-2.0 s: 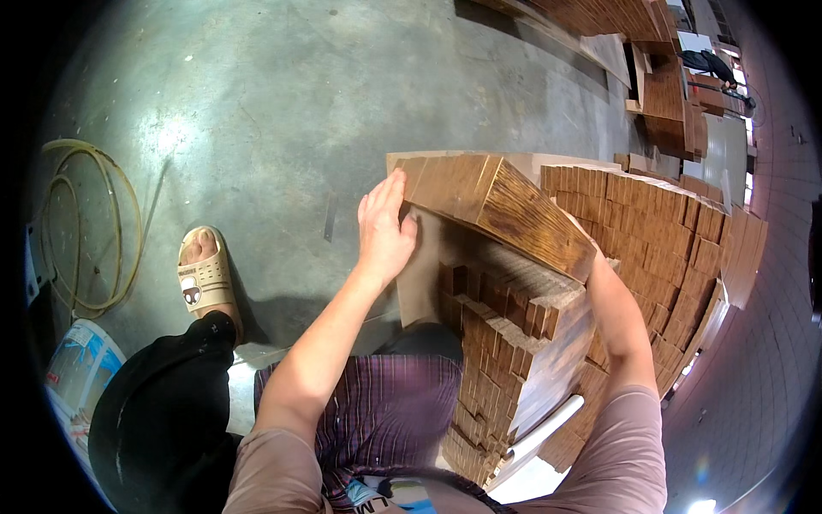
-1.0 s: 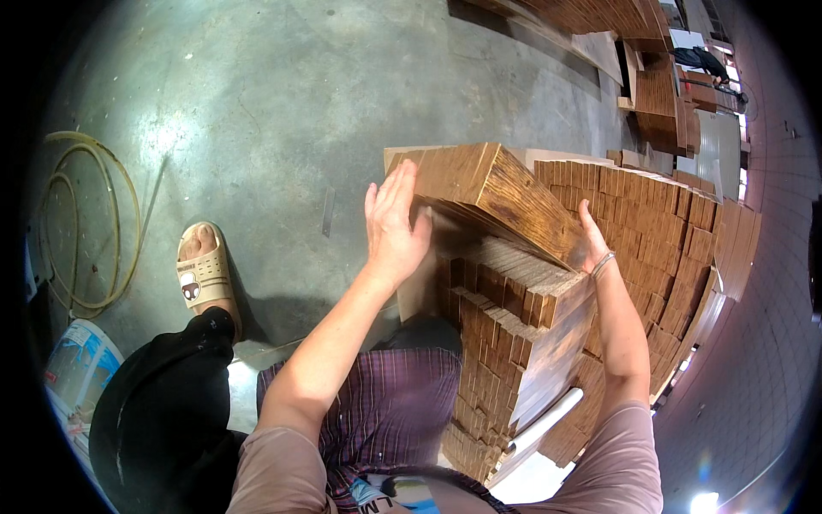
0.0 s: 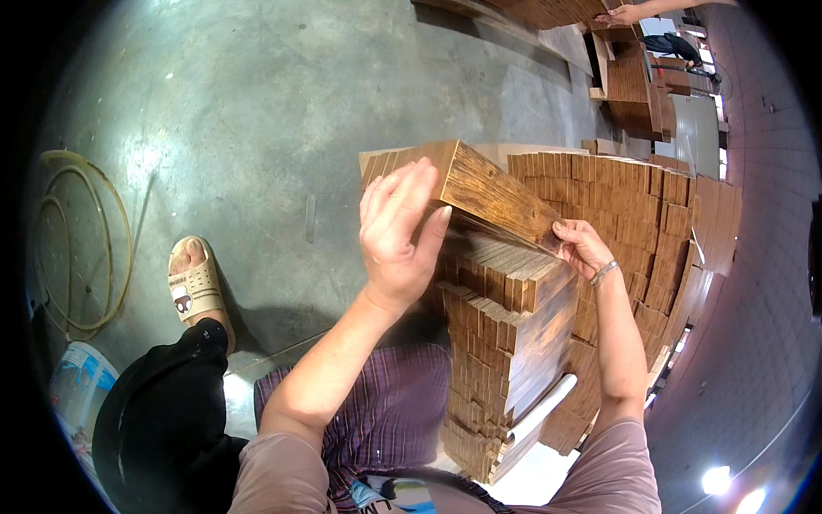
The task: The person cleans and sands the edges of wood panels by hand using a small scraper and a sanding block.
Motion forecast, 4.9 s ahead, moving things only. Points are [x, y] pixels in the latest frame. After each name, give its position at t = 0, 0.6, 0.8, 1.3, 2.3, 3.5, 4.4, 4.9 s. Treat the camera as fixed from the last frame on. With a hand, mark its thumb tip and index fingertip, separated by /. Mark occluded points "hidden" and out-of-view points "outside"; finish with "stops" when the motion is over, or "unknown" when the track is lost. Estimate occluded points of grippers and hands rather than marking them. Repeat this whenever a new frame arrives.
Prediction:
stack of narrow brown wood panels: [465, 188] [464, 190] [465, 189] [463, 190] [460, 190] [478, 195] stops
left hand: [442, 208]/[434, 169] [380, 191]/[371, 163] [396, 203]/[384, 171] [404, 207]/[385, 168] [401, 206]/[378, 166] [452, 194]/[427, 125] [427, 182]/[416, 133] [431, 175]/[426, 128]
right hand: [555, 222]/[553, 230] [580, 189]/[539, 206] [572, 185]/[531, 206] [568, 182]/[524, 207] [556, 176]/[518, 207] [552, 213]/[540, 216] [529, 209]/[517, 211] [503, 254]/[520, 188]

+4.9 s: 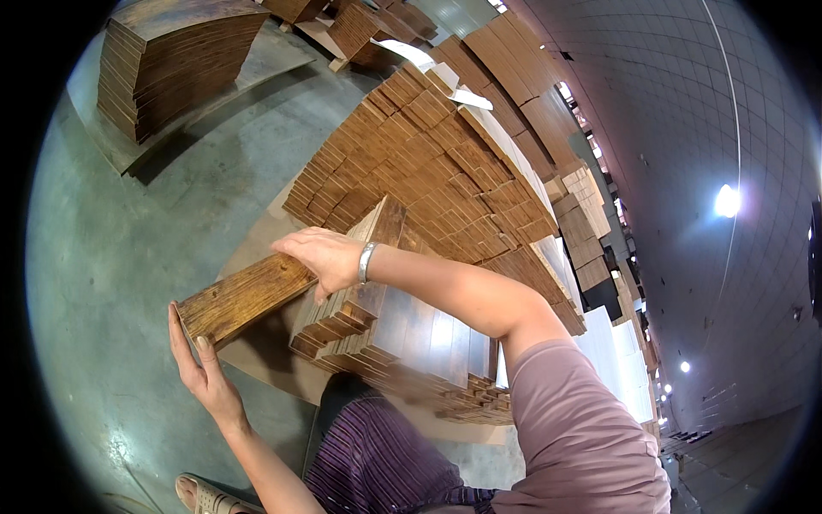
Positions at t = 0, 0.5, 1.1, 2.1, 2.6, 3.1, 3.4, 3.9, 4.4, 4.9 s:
stack of narrow brown wood panels: [247, 296] [245, 299] [234, 303] [195, 342] [196, 338] [209, 318] [208, 319] [209, 318] [215, 315] [223, 307]
small metal scraper blade: hidden hidden hidden [215, 382] [212, 384] [193, 347] [194, 346] [197, 343] [198, 342] [211, 338]
left hand: [197, 335]/[172, 306] [201, 336]/[176, 309] [196, 390]/[191, 388] [225, 398]/[217, 399] [216, 398]/[213, 400] [194, 361]/[201, 363] [195, 360]/[201, 362] [199, 357]/[205, 359] [202, 355]/[207, 357] [214, 355]/[220, 361]
right hand: [319, 300]/[277, 246] [311, 278]/[289, 255] [290, 280]/[272, 239] [214, 341]/[161, 316] [217, 348]/[155, 302] [232, 340]/[189, 282] [230, 343]/[187, 286] [229, 342]/[192, 292] [202, 304]/[200, 260] [204, 274]/[239, 281]

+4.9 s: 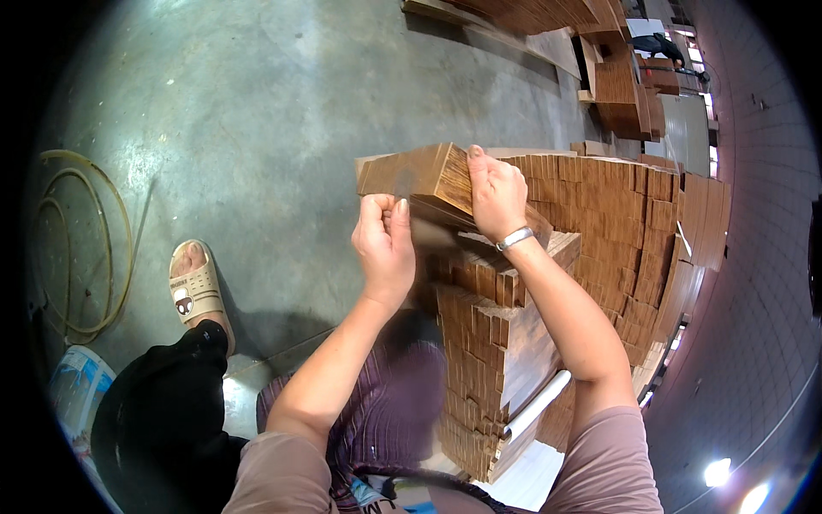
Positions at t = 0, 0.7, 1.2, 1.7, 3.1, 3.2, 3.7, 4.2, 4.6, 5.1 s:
small metal scraper blade: [403, 186] [411, 194] [399, 188] [383, 194] [366, 196] [399, 195] [371, 188] [393, 190] [351, 193] [357, 197]
left hand: [402, 201]/[397, 210] [412, 207]/[406, 213] [394, 200]/[386, 205] [383, 209]/[371, 191] [374, 204]/[371, 219] [391, 202]/[387, 217] [379, 197]/[372, 212] [384, 197]/[378, 213] [361, 203]/[355, 216] [357, 200]/[350, 211]

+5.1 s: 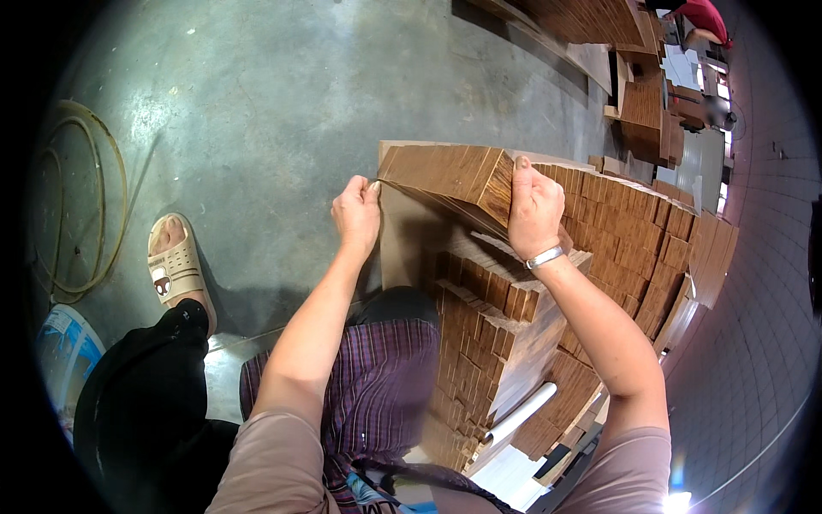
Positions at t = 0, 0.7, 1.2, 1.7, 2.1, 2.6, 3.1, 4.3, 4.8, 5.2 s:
small metal scraper blade: [375, 181] [385, 182] [419, 199] [461, 197] [413, 179] [445, 192] [392, 183] [365, 178] [387, 180] [426, 197]
left hand: [375, 184]/[365, 195] [389, 190]/[377, 200] [423, 203]/[416, 210] [445, 206]/[434, 221] [418, 199]/[417, 213] [428, 202]/[424, 218] [398, 196]/[397, 211] [367, 188]/[360, 200] [393, 194]/[380, 206] [423, 201]/[410, 209]

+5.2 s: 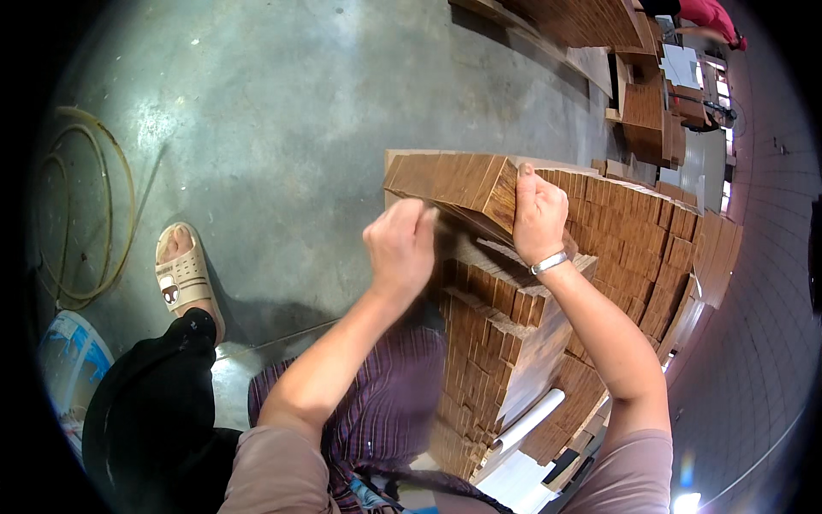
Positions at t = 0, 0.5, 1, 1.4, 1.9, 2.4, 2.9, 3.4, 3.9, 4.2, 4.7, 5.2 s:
small metal scraper blade: [430, 204] [450, 203] [446, 197] [443, 192] [439, 187] [432, 179] [433, 188] [422, 186] [418, 195] [417, 198] hidden hidden
left hand: [427, 208]/[414, 218] [458, 220]/[447, 229] [497, 247]/[486, 250] [463, 220]/[451, 226] [437, 202]/[428, 218] [432, 198]/[424, 215] [427, 203]/[418, 220] [423, 200]/[419, 216] [417, 206]/[408, 225] [416, 204]/[404, 223] [405, 198]/[396, 218] [418, 201]/[412, 220]
right hand: [521, 164]/[518, 197] [519, 164]/[517, 198] [519, 163]/[515, 197] [517, 165]/[516, 199] [508, 187]/[519, 161] [498, 225]/[515, 161] [479, 235]/[508, 152] [462, 219]/[489, 168] [461, 214]/[488, 179] [457, 214]/[485, 180] [463, 205]/[485, 165] [484, 168]/[478, 176]

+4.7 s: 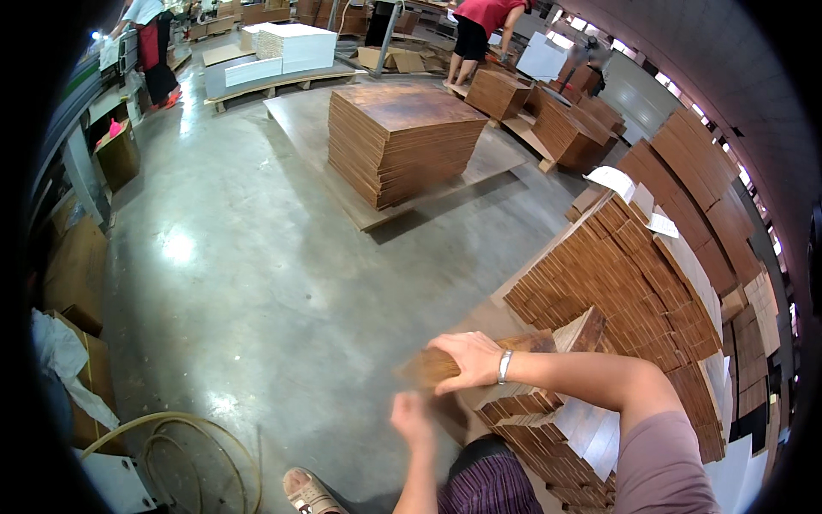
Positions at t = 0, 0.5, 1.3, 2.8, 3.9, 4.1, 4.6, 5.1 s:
small metal scraper blade: hidden hidden [427, 381] [411, 390] [415, 387] [427, 389] [441, 385] [418, 386]
left hand: [416, 391]/[418, 406] [421, 390]/[425, 402] [426, 388]/[430, 403] [414, 395]/[414, 407] [429, 392]/[426, 399] [433, 395]/[432, 403] [446, 393]/[445, 401] [430, 391]/[435, 400]
right hand: [437, 379]/[439, 344] [433, 350]/[444, 351] [437, 345]/[455, 348] stops

